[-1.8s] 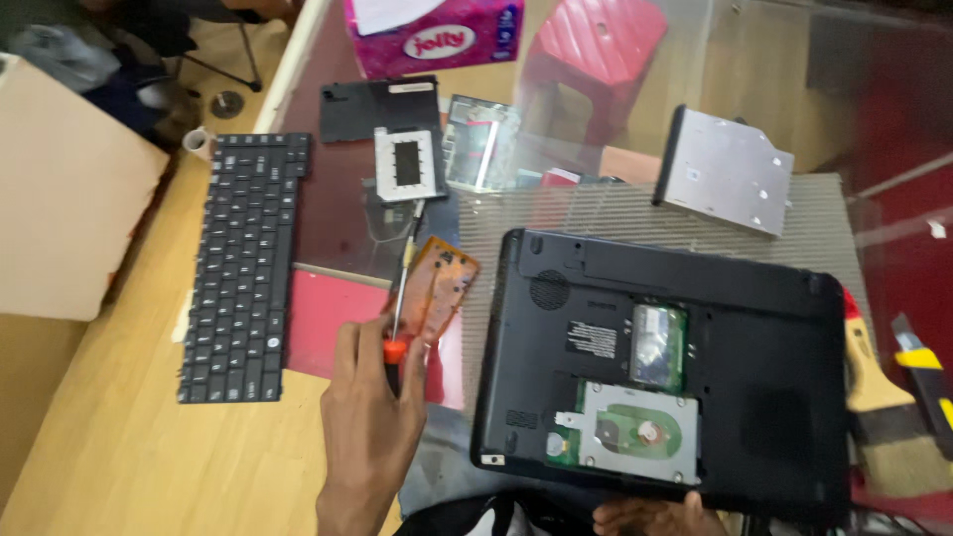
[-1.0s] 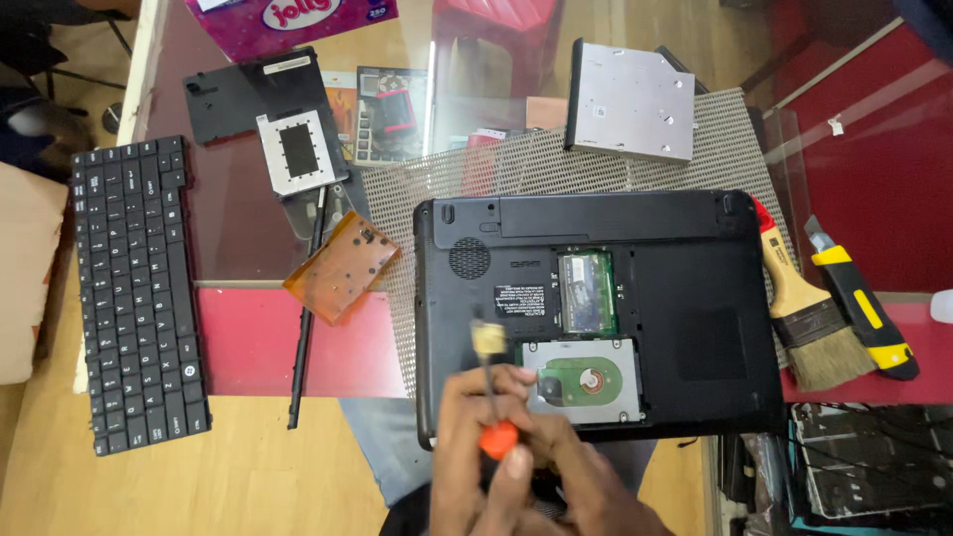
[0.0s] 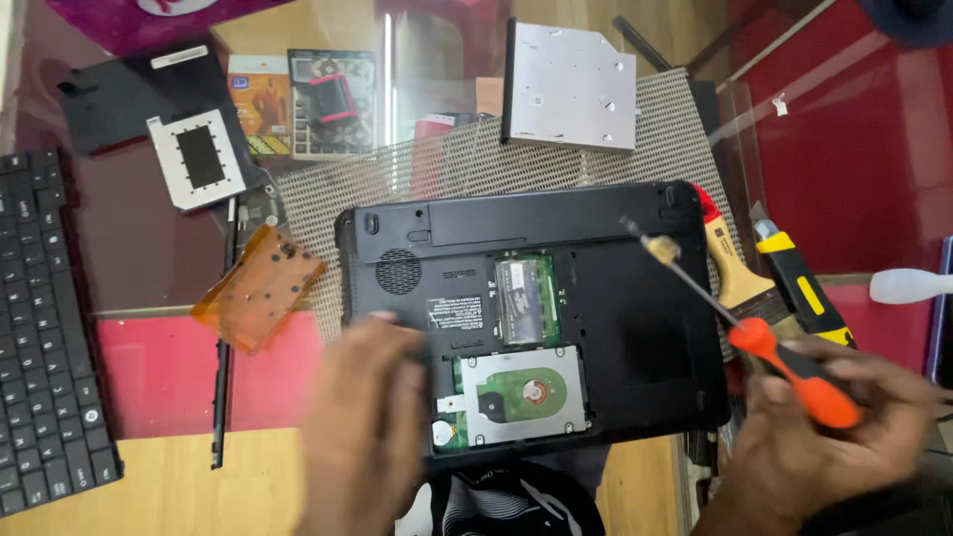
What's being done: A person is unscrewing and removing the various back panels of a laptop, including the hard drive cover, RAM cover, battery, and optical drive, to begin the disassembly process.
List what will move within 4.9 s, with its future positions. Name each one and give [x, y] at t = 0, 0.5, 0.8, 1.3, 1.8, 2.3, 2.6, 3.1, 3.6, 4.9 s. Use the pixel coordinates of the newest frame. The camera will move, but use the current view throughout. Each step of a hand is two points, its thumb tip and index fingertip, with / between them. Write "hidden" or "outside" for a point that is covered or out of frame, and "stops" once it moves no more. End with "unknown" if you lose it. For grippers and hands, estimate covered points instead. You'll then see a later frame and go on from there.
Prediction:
orange and black screwdriver: [752, 337] [739, 316] [787, 316] [564, 393] [374, 407] [413, 432] [424, 427] [430, 429] [436, 438] [411, 427]
silver optical drive: [570, 86] [570, 86] [570, 86] [570, 86] [570, 86] [570, 86] [570, 86] [562, 102] [826, 148] [793, 318]
wooden paintbrush with red tip: [739, 278] [739, 278] [739, 278] [739, 278] [743, 281] [755, 182] [759, 175] [765, 162] stops
yellow and black utility knife: [798, 283] [798, 283] [798, 283] [798, 283] [797, 252] [822, 203] [824, 168] stops
left hand: [400, 369]/[414, 343] [567, 419]/[579, 377] [582, 416]/[588, 379] [575, 416]/[585, 370] [372, 406]/[393, 443] [440, 423]/[435, 426] [450, 416]/[447, 441] [454, 422]/[449, 441] [463, 429]/[465, 440] [445, 426]/[443, 436]
right hand: [773, 371]/[838, 379] [831, 337]/[843, 336] [879, 353]/[857, 335] [603, 440]/[635, 450] [738, 311]/[796, 250] [743, 208]/[796, 165] [654, 126]/[690, 23] [548, 168]/outside [834, 190]/outside [891, 353]/[938, 347]

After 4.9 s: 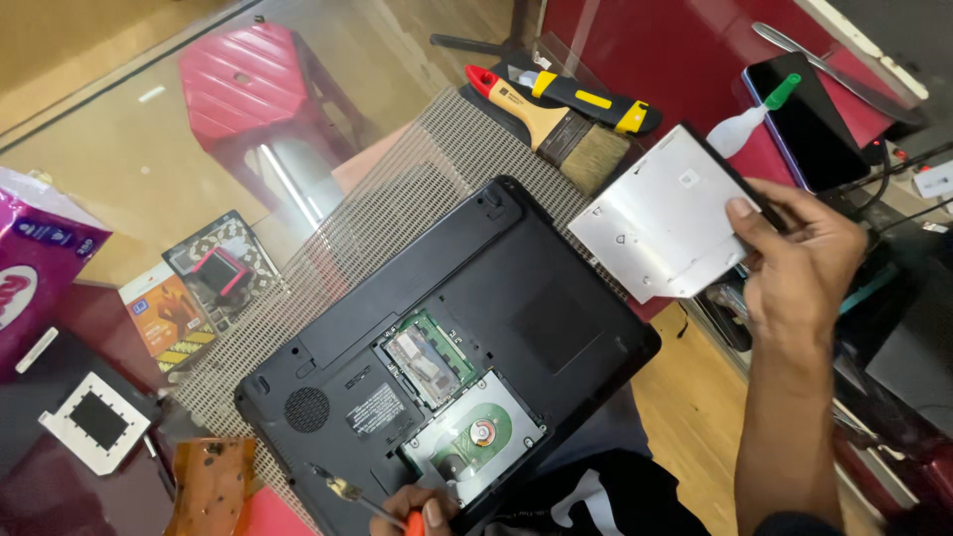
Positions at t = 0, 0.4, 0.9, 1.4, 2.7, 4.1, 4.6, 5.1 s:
orange and black screwdriver: [411, 523] [410, 526] [411, 525] [410, 524] [420, 527] [431, 525] [412, 526] [412, 509]
silver optical drive: [666, 217] [642, 225] [636, 222] [638, 219] [602, 265] hidden hidden hidden
left hand: [438, 503]/[448, 509] [435, 504]/[443, 509] [436, 504]/[443, 510] [435, 501]/[438, 508] [438, 502]/[439, 502] [441, 506]/[450, 501] [427, 512]/[436, 505] outside/[358, 511]
right hand: [727, 213]/[756, 186] [703, 216]/[721, 193] [690, 212]/[700, 191] [696, 211]/[707, 193] [640, 287]/[621, 264] [557, 298]/[580, 258] [552, 296]/[560, 271] [508, 489]/[477, 451]

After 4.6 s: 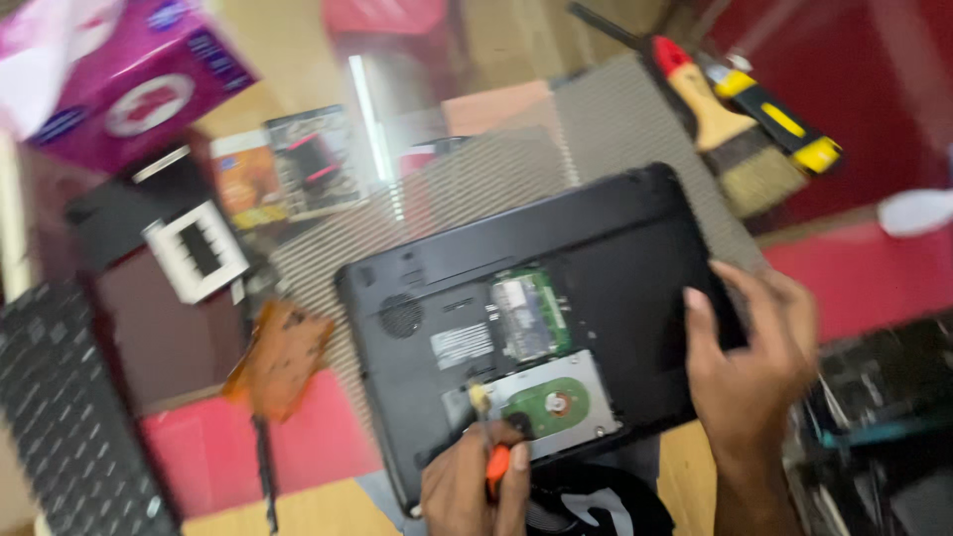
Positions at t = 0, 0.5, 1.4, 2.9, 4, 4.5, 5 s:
orange and black screwdriver: [497, 460] [506, 445] [659, 279] [608, 336] [615, 372] [612, 375] [750, 317]
tiny dark screw: hidden hidden hidden hidden [455, 376] [451, 372] [567, 297]
left hand: [521, 453]/[523, 450] [471, 529]/[497, 425] [261, 396]/[273, 392] [278, 412]/[279, 410] [451, 384]/[452, 377] [449, 379]/[451, 371] [479, 387]/[507, 368]
right hand: [704, 301]/[726, 281] [580, 465]/[555, 417] [668, 328]/[685, 285] [646, 383]/[642, 336] [659, 415]/[654, 369] [660, 414]/[645, 378] [835, 333]/[860, 327]

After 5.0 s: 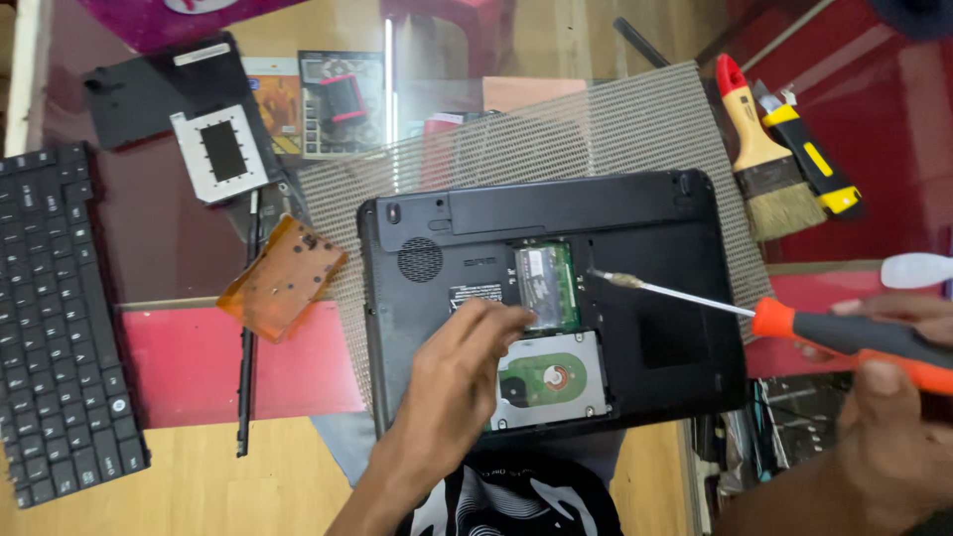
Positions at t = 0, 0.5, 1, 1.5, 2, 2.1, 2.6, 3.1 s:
orange and black screwdriver: [771, 317] [716, 309] [666, 306] [713, 291] [694, 303] [686, 308] [684, 311] [706, 313]
tiny dark screw: [593, 272] [598, 304] hidden hidden hidden hidden hidden hidden
left hand: [497, 340]/[530, 325] [504, 346]/[533, 336] [499, 349]/[530, 336] [421, 339]/[435, 316] [341, 359]/[349, 347] stops
right hand: [855, 341]/[877, 341] [783, 327]/[815, 297] [677, 343]/[702, 300] [704, 323]/[704, 277] unknown

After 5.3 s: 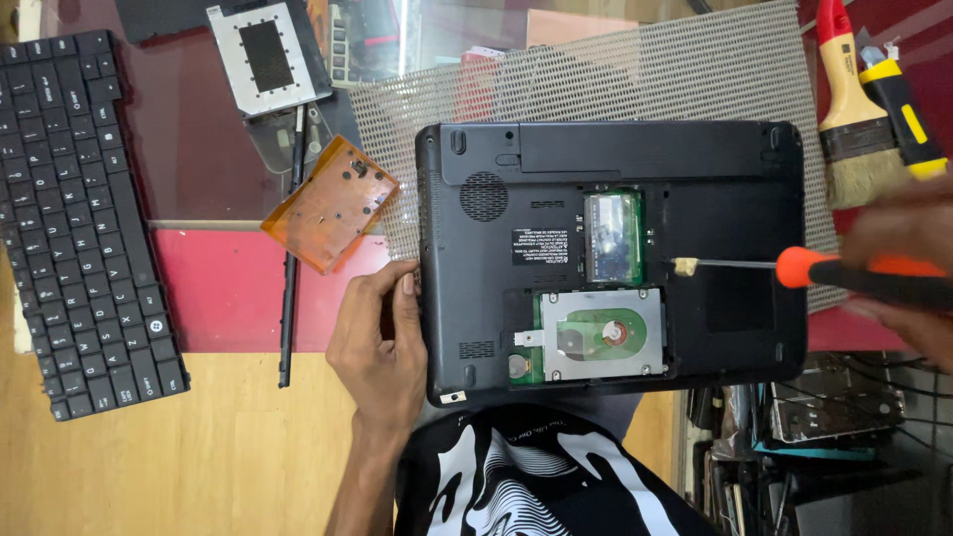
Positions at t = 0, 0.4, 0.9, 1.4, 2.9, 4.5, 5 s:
orange and black screwdriver: [795, 268] [781, 268] [827, 259] [879, 264] [794, 275] hidden hidden
left hand: [401, 288]/[411, 276] [401, 290]/[412, 280] [404, 290]/[414, 277] [408, 286]/[416, 274] [481, 289]/[482, 283] [528, 325]/[533, 299] [479, 309]/[479, 328]
right hand: [835, 319]/[853, 257] [822, 315]/[836, 263] [838, 248]/[818, 253] [916, 334]/[909, 320] [834, 295]/[823, 287] unknown

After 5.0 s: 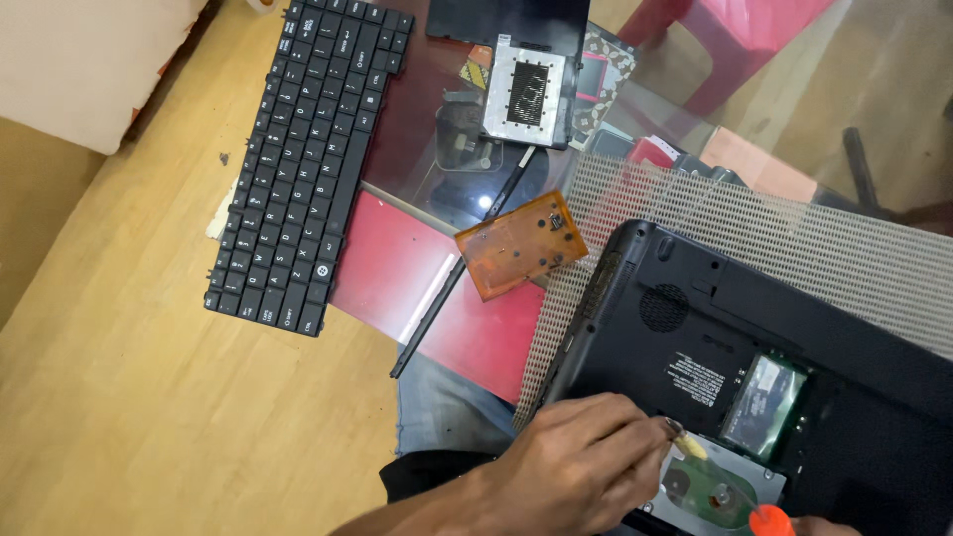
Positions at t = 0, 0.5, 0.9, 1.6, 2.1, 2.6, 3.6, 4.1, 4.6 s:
orange and black screwdriver: hidden [764, 507] [746, 495] outside outside outside outside outside [902, 493]
tiny dark screw: hidden hidden hidden hidden [767, 486] [759, 464] [881, 493] hidden hidden
left hand: [668, 438]/[658, 455] [544, 314]/[542, 295] [485, 255]/[484, 245] [649, 378]/[647, 374] [764, 490]/[756, 477] [757, 471]/[752, 465] outside/[795, 508] [847, 516]/[869, 506] [789, 457]/[825, 477]

